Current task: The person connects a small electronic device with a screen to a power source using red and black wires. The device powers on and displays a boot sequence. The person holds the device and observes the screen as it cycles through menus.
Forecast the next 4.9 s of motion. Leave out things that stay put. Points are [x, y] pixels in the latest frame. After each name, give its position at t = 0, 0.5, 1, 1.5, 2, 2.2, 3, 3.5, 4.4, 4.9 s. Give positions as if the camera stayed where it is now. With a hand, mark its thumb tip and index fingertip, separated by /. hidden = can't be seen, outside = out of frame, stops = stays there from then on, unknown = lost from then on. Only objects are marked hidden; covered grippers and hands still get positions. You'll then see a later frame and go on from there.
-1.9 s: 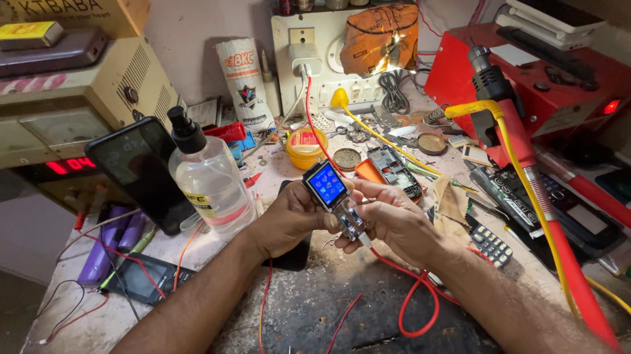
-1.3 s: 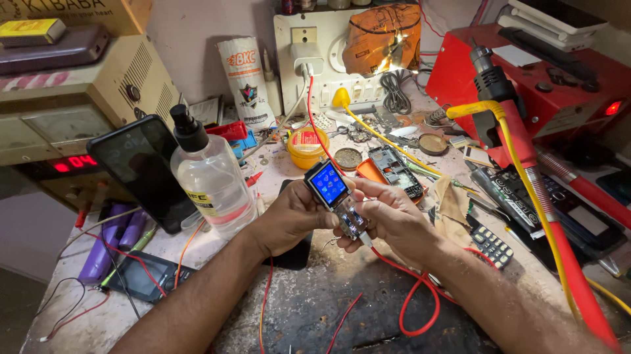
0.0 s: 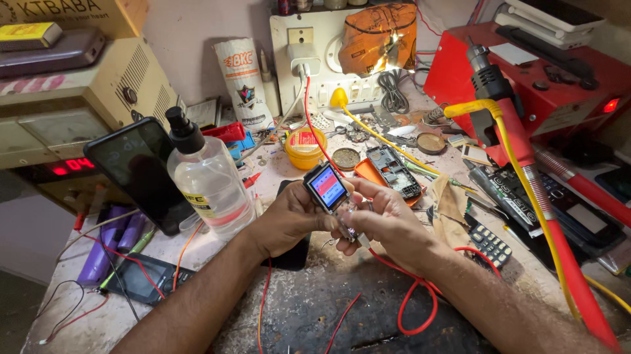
phone circuit board with small screen: [335, 202] [334, 201] [334, 202] [336, 203] [338, 207] [338, 207] [338, 202] [335, 201] [335, 194] [321, 169]
left hand: [334, 224]/[347, 193] [334, 224]/[346, 189] [333, 225]/[345, 191] [335, 226]/[350, 198] [337, 230]/[349, 207] [336, 230]/[348, 207] [335, 225]/[349, 200] [332, 222]/[348, 190] [335, 210]/[344, 186] [325, 185]/[323, 159]
right hand: [345, 215]/[327, 191] [357, 204]/[328, 188] [357, 202]/[329, 190] [341, 220]/[325, 185] [340, 221]/[323, 188] [340, 221]/[323, 188] [360, 205]/[330, 198] [358, 204]/[331, 193] [350, 200]/[330, 183] [347, 204]/[349, 195]

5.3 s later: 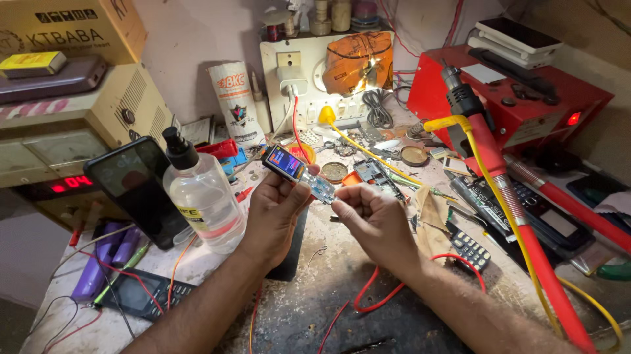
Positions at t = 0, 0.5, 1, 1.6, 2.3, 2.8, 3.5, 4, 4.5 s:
phone circuit board with small screen: [301, 174] [301, 177] [320, 189] [342, 161] [398, 129] [410, 123] [317, 234] [314, 241] [314, 241]
red charging cable: [380, 290] [378, 293] [361, 292] stops
black phone housing frame: [379, 179] [379, 179] [379, 179] [379, 179] [379, 179] [385, 175] [273, 230] [280, 238] [289, 248]
white and orange toothbrush: hidden hidden hidden [412, 260] [412, 260] [412, 260] [412, 260] [412, 260] [374, 233]
left hand: [303, 183]/[304, 167] [305, 189]/[307, 166] [326, 215]/[328, 193] [310, 221]/[308, 203] [381, 191]/[357, 155] [396, 188]/[377, 128] [282, 227]/[279, 205] [288, 236]/[285, 206] [287, 234]/[290, 202]
right hand: [335, 205]/[334, 200] [320, 238]/[324, 224] [323, 229]/[330, 195] [355, 192]/[348, 163] [405, 154]/[404, 132] [411, 148]/[414, 128] [325, 260]/[318, 222] [411, 225]/[411, 217] [373, 240]/[381, 235]

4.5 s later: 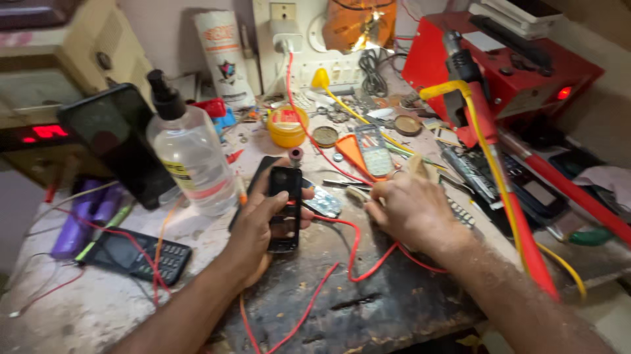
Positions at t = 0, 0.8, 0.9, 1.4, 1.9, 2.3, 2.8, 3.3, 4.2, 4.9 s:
phone circuit board with small screen: [318, 199] [318, 199] [318, 199] [318, 199] [318, 199] [318, 199] [298, 196] [285, 177] [292, 188] [290, 190]
black phone housing frame: [284, 208] [277, 216] [279, 215] [282, 213] [279, 207] [254, 190] [255, 202] [270, 188] [281, 189] [283, 191]
white and orange toothbrush: [367, 200] [321, 187] [315, 183] [319, 181] [320, 174] [337, 158] [374, 175] stops
left hand: [283, 195]/[286, 163] [259, 182]/[289, 179] [261, 181]/[290, 184] [264, 178]/[294, 187] [262, 176]/[290, 189] [244, 172]/[254, 157] [242, 181]/[269, 194] [260, 184]/[250, 149] [280, 193]/[276, 157] [271, 188]/[273, 162]
right hand: [367, 206]/[375, 201] [306, 189]/[311, 188] [304, 184]/[309, 185] [311, 188]/[314, 189] [322, 170]/[328, 167] [338, 153]/[344, 145] [304, 215]/[307, 182] [302, 200]/[304, 167] [303, 214]/[308, 158] [300, 213]/[304, 153]

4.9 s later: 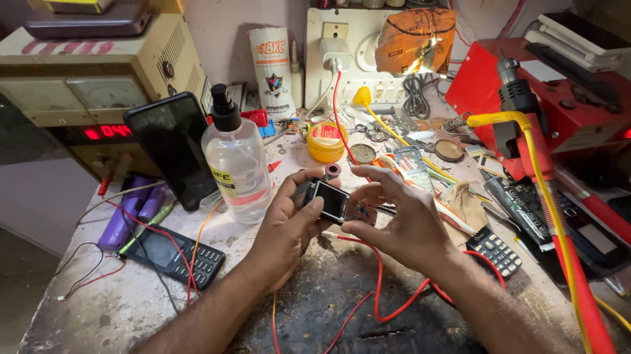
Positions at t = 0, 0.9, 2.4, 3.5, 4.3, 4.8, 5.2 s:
phone circuit board with small screen: [342, 206] [337, 203] [345, 220] [361, 204] [363, 213] [347, 220] [354, 221]
black phone housing frame: [333, 205] [334, 205] [342, 224] [340, 214] [298, 241] [292, 245] [293, 247]
left hand: [318, 199]/[321, 174] [310, 199]/[298, 188] [328, 208]/[342, 198] [337, 213]/[332, 173] [327, 203]/[331, 208] [325, 205]/[322, 215] [329, 205]/[324, 215]
right hand: [344, 228]/[355, 168] [363, 228]/[359, 165] [359, 204]/[361, 192] [356, 218]/[357, 187] [356, 230]/[353, 197] [353, 236]/[344, 206] [353, 237]/[344, 203]

